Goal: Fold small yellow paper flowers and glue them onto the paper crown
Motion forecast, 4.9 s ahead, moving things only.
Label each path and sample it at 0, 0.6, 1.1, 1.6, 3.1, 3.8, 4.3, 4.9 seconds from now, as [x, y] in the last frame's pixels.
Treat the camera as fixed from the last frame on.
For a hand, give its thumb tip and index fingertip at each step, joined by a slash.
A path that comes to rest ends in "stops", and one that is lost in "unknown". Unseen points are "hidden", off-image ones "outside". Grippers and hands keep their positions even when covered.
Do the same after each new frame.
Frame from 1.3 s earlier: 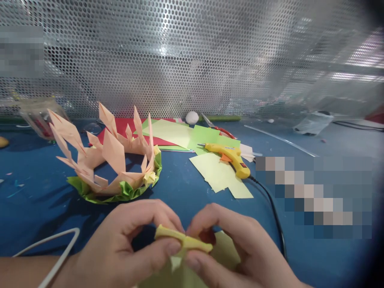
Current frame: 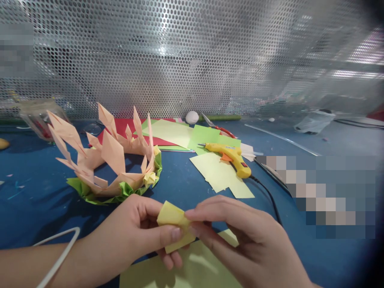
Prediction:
small folded yellow paper: [176, 226] [174, 217] [174, 221] [176, 227] [179, 237] [185, 221] [190, 226] [187, 218]
left hand: [195, 234]/[191, 247] [186, 208]/[185, 235] [190, 235]/[187, 244] [193, 256]/[182, 249] [181, 224]/[168, 235] [178, 222]/[178, 216] [186, 241]/[174, 233] [189, 224]/[181, 209]
right hand: [193, 221]/[183, 221] [196, 220]/[192, 240] [184, 233]/[191, 252] [190, 234]/[200, 237] [183, 231]/[189, 245] [194, 216]/[196, 223] [187, 233]/[182, 237] [186, 229]/[180, 247]

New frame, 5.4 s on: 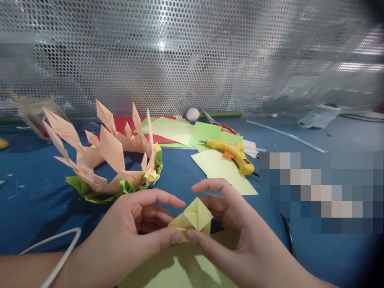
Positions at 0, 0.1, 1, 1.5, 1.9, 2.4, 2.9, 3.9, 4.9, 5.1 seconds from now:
small folded yellow paper: [193, 220] [193, 218] [187, 220] [184, 226] [181, 228] [180, 230] [180, 233] [186, 232] [187, 228] [183, 220]
left hand: [192, 233]/[184, 210] [189, 238]/[182, 210] [183, 226]/[167, 231] [185, 221]/[164, 220] [184, 222]/[167, 206] [179, 227]/[170, 207] [187, 236]/[178, 211] [186, 229]/[179, 204] [182, 214]/[173, 195] [181, 209]/[167, 203]
right hand: [184, 229]/[190, 197] [188, 229]/[191, 199] [185, 223]/[177, 198] [188, 221]/[190, 207] [197, 227]/[191, 233] [186, 229]/[181, 227] [190, 229]/[183, 241] [192, 226]/[188, 216] [180, 239]/[178, 205] [187, 229]/[176, 199]

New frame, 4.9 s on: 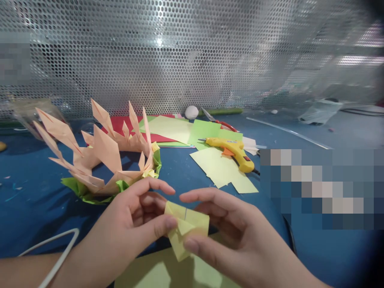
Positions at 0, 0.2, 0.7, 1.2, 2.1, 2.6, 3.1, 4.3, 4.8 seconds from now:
small folded yellow paper: [185, 229] [181, 220] [184, 223] [180, 220] [184, 251] [183, 252] [181, 238] [174, 209] [180, 233]
left hand: [181, 214]/[171, 195] [179, 209]/[165, 204] [183, 214]/[191, 221] [181, 227]/[184, 218] [159, 241]/[179, 273] [182, 258]/[170, 278] [180, 246]/[182, 231] [191, 210]/[174, 216] [184, 217]/[174, 209]
right hand: [178, 240]/[176, 205] [184, 230]/[174, 199] [187, 224]/[180, 199] [207, 235]/[188, 225] [203, 245]/[184, 258] [197, 247]/[186, 219] [190, 240]/[184, 242] [180, 238]/[188, 220] [182, 248]/[191, 247]

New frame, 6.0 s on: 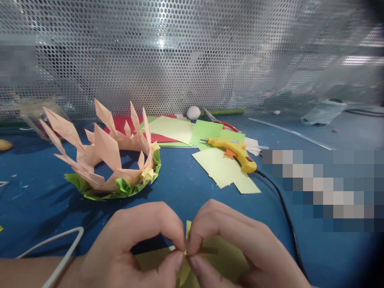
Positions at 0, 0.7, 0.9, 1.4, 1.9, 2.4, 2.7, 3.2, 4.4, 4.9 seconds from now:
small folded yellow paper: [186, 253] [184, 228] [184, 234] [184, 212] [186, 226] [187, 233] [188, 234] [188, 237] [186, 243] [182, 241]
left hand: [176, 244]/[180, 265] [181, 218]/[176, 211] [178, 225]/[191, 238] [174, 205]/[191, 196] [190, 232]/[212, 252] [190, 244]/[188, 265] [190, 228]/[180, 265] [186, 229]/[176, 263] [186, 229]/[167, 268] [193, 226]/[185, 243]
right hand: [196, 252]/[192, 266] [184, 225]/[179, 210] [184, 225]/[185, 216] [202, 231]/[185, 210] [199, 217]/[190, 225] [203, 224]/[197, 224] [191, 223]/[191, 214] [197, 230]/[197, 237] [193, 234]/[190, 244] [191, 238]/[187, 223]

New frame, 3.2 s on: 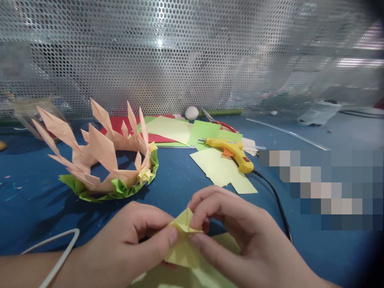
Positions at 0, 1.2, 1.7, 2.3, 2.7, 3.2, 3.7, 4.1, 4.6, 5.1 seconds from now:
small folded yellow paper: [184, 238] [182, 244] [178, 243] [175, 238] [182, 227] [183, 228] [185, 231] [185, 233] [181, 230] [174, 230]
left hand: [183, 230]/[173, 264] [182, 230]/[163, 270] [189, 227]/[182, 244] [183, 222]/[174, 217] [185, 213]/[180, 211] [183, 234]/[187, 227] [185, 235]/[197, 230] [182, 241]/[197, 232] [191, 238]/[175, 237] [191, 241]/[177, 227]
right hand: [193, 231]/[193, 239] [190, 236]/[186, 245] [187, 239]/[183, 225] [198, 240]/[181, 256] [198, 230]/[186, 245] [189, 232]/[188, 243] [188, 236]/[194, 252] [185, 235]/[191, 211] [190, 231]/[182, 202] [190, 243]/[175, 255]

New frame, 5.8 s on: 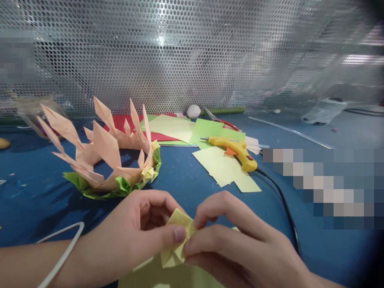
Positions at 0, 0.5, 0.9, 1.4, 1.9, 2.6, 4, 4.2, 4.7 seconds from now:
small folded yellow paper: [178, 238] [184, 230] [184, 226] [184, 227] [187, 223] [187, 230] [180, 238] [179, 242] [184, 250]
left hand: [196, 243]/[186, 230] [198, 215]/[194, 209] [200, 250]/[200, 233] [198, 234]/[198, 212] [167, 232]/[193, 222] [190, 231]/[192, 234] [185, 216]/[190, 237] [191, 230]/[183, 246] [189, 227]/[174, 257]
right hand: [194, 243]/[184, 258] [201, 236]/[191, 246] [196, 236]/[195, 242] [186, 226]/[190, 216] [187, 223]/[193, 226] [196, 227]/[193, 237] [204, 238]/[175, 238] [205, 241]/[174, 242] [184, 236]/[192, 218]

